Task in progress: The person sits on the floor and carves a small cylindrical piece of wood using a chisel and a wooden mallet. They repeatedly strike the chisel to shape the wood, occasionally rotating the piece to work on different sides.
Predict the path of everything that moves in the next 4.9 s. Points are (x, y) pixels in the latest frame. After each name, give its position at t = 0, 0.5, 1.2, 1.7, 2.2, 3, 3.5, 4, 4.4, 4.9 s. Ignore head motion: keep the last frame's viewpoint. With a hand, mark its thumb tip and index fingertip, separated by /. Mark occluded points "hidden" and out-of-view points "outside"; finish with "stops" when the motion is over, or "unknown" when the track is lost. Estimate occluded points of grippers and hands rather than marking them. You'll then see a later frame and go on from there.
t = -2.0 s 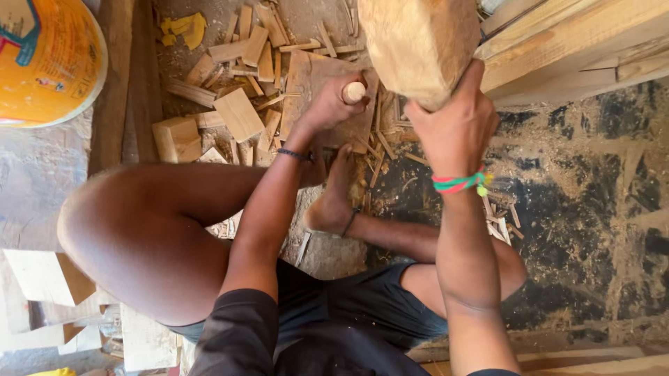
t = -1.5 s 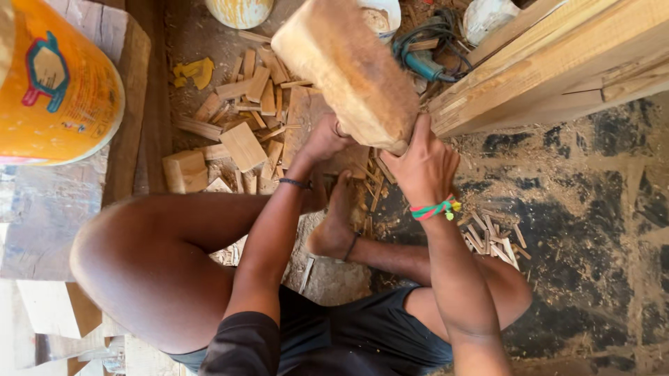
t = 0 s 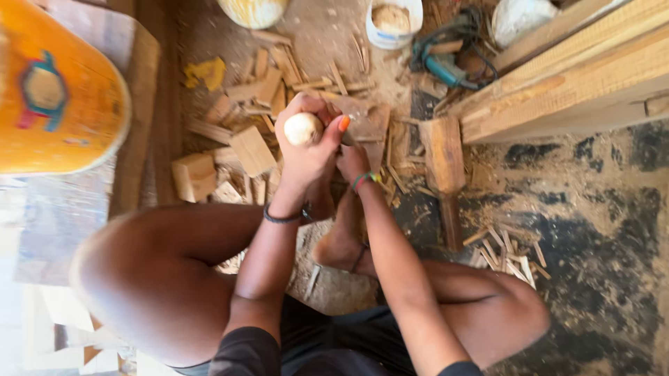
wooden-handled chisel: (304, 131) (348, 226) (412, 298) (293, 161) (250, 100) (284, 104) (294, 114) (300, 116) (302, 120) (319, 128)
wooden mallet: (444, 165) (444, 165) (444, 165) (444, 165) (418, 162) (378, 166) (382, 173) stops
thin wooden stick: hidden hidden hidden hidden hidden (415, 174) (415, 174) (413, 167) (444, 171) (423, 162)
split wooden piece: (347, 140) (404, 174) hidden hidden hidden hidden hidden hidden hidden hidden
left hand: (344, 120)/(326, 119) (392, 229)/(366, 222) (457, 314)/(429, 298) (339, 148)/(318, 149) (283, 77)/(271, 86) (316, 89)/(300, 94) (328, 104)/(311, 107) (332, 107)/(315, 109) (334, 110)/(317, 111) (348, 120)/(333, 120)
right hand: (338, 150)/(337, 140) (402, 179)/(405, 176) (516, 281)/(517, 291) (463, 213)/(485, 206) (420, 208)/(435, 203) (390, 207)/(406, 192) (413, 185)/(416, 182) (423, 182)/(426, 171) (437, 186)/(449, 181) (417, 190)/(424, 186)

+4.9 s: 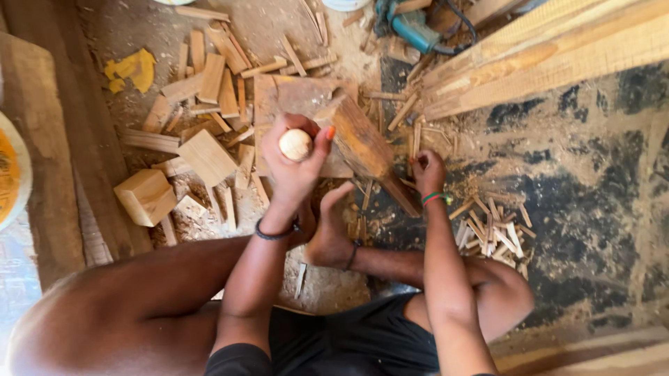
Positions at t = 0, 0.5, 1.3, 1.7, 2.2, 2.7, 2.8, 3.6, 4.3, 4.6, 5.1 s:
wooden-handled chisel: (296, 145) (316, 151) (348, 251) (384, 311) (417, 352) (399, 330) (393, 318) (304, 177) (295, 179) (320, 228) (361, 280)
thin wooden stick: (417, 139) (428, 154) (432, 200) (424, 213) (449, 199) (552, 245) (543, 251) (562, 241) stops
short wooden stick: hidden hidden hidden hidden hidden hidden hidden hidden (429, 188) (446, 255) (479, 272)
left hand: (330, 129)/(312, 133) (356, 136)/(334, 139) (403, 243)/(371, 238) (443, 309)/(409, 303) (478, 354)/(444, 347) (458, 331)/(420, 325) (449, 317)/(413, 311) (345, 165)/(318, 165) (342, 163)/(317, 162) (370, 211)/(341, 207) (420, 269)/(387, 258)
right hand: (411, 161)/(417, 156) (421, 173)/(419, 163) (421, 240)/(416, 232) (418, 260)/(409, 243) (439, 248)/(435, 239) (558, 313)/(549, 280) (559, 316)/(545, 283) (414, 131)/(412, 142) (433, 187)/(439, 183) (468, 241)/(478, 244) (461, 267)/(464, 261)

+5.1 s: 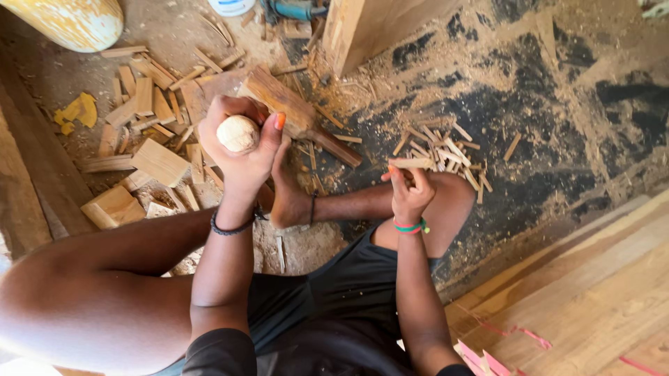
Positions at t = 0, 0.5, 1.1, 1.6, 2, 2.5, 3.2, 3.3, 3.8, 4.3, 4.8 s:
wooden-handled chisel: (238, 136) (241, 139) (209, 142) (199, 148) (210, 152) (208, 150) (124, 199) (109, 205) (63, 218) (126, 159) (121, 158)
wooden mallet: (287, 107) (287, 107) (287, 107) (287, 107) (287, 107) (287, 107) (287, 107) (287, 107) (295, 105) (339, 138) (330, 131)
thin wooden stick: (512, 146) (512, 146) (512, 146) (512, 146) (512, 146) (505, 134) hidden hidden hidden hidden hidden
short wooden stick: (411, 163) (426, 170) hidden hidden hidden hidden hidden hidden hidden hidden hidden
left hand: (281, 113)/(254, 115) (283, 119)/(257, 118) (241, 126)/(220, 127) (227, 133)/(208, 137) (233, 134)/(206, 127) (235, 129)/(220, 133) (147, 164)/(132, 174) (127, 167)/(115, 180) (73, 181)/(69, 196) (142, 134)/(137, 145) (139, 132)/(132, 144)
right hand: (394, 164)/(395, 159) (416, 169)/(419, 166) (457, 163)/(460, 164) (509, 142)/(536, 144) (503, 134)/(533, 131) (473, 138)/(492, 135) (452, 111)/(455, 107) (436, 88)/(438, 83) (357, 125)/(366, 107) (370, 144)/(378, 135) (316, 59)/(315, 48)

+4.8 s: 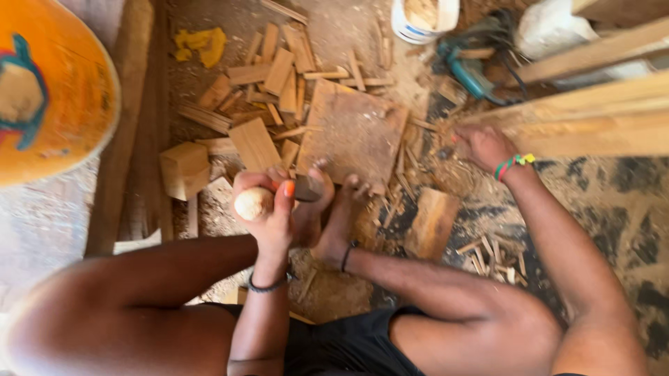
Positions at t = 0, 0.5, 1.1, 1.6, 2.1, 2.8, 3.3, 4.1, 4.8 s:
wooden-handled chisel: (257, 202) (258, 198) (283, 254) (411, 366) outside outside outside outside (351, 304)
small wooden block: (452, 91) (440, 81) (444, 149) outside outside outside outside outside (386, 251)
left hand: (291, 184)/(273, 187) (286, 176)/(270, 178) (325, 233)/(303, 231) outside/(436, 316) outside outside outside outside (388, 300)/(371, 278)
right hand: (455, 140)/(459, 125) (431, 95)/(454, 72) (436, 147)/(452, 135) (435, 347)/(475, 368) outside/(488, 352) (446, 364)/(475, 345) outside outside/(471, 355) (372, 189)/(379, 172)

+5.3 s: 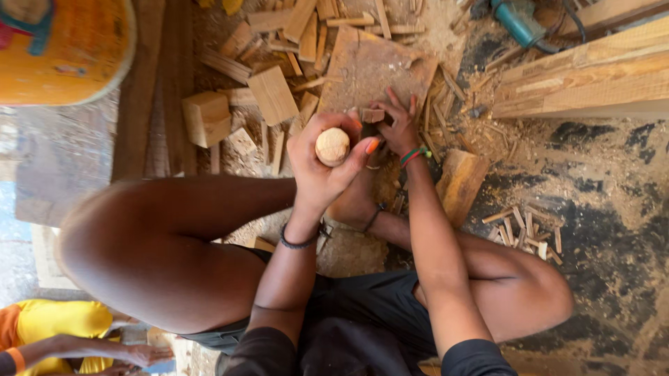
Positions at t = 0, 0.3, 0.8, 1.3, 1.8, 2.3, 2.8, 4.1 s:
wooden-handled chisel: (333, 146) (340, 142) (350, 129) (427, 111) (426, 82) (429, 121) (441, 86) hidden
wooden mallet: (459, 188) (459, 188) (459, 188) (464, 194) (454, 156) (456, 148) (488, 150) (483, 163)
left hand: (373, 141)/(353, 127) (377, 138)/(359, 127) (392, 132)/(374, 121) (451, 124)/(439, 106) (446, 107)/(436, 93) (445, 131)/(442, 112) (455, 108)/(445, 93) (460, 124)/(467, 86)
right hand: (375, 117)/(371, 104) (371, 117)/(367, 103) (424, 135)/(433, 119) (449, 190)/(490, 183) (462, 140)/(506, 133) (428, 179)/(464, 176) (455, 182)/(474, 178) (506, 185)/(586, 178)

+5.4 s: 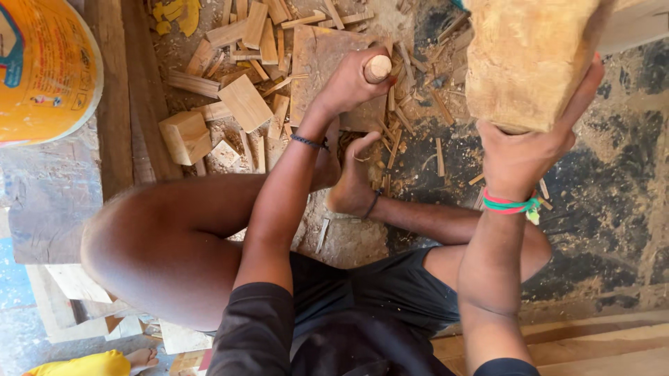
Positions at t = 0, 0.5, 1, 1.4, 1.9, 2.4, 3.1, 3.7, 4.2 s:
wooden-handled chisel: (376, 70) (373, 71) (368, 76) (364, 80) (360, 65) (363, 66) (359, 47) (365, 61) (369, 71)
wooden mallet: (528, 65) (428, 60) (391, 61) (475, 85) (563, 110) (552, 105) (570, 120) (434, 72) (492, 73)
left hand: (393, 83)/(381, 74) (387, 87)/(383, 79) (377, 91)/(379, 67) (381, 90)/(370, 85) (383, 73)/(370, 64) (385, 76)/(371, 68) (384, 66)/(372, 58) (390, 78)/(386, 64) (380, 88)/(379, 75)
right hand: (474, 112)/(569, 79) (445, 120)/(519, 76) (420, 120)/(465, 67) (436, 146)/(455, 125) (474, 162)/(532, 148) (461, 164)/(513, 153) (475, 165)/(532, 158) (465, 123)/(513, 80) (449, 139)/(518, 101)

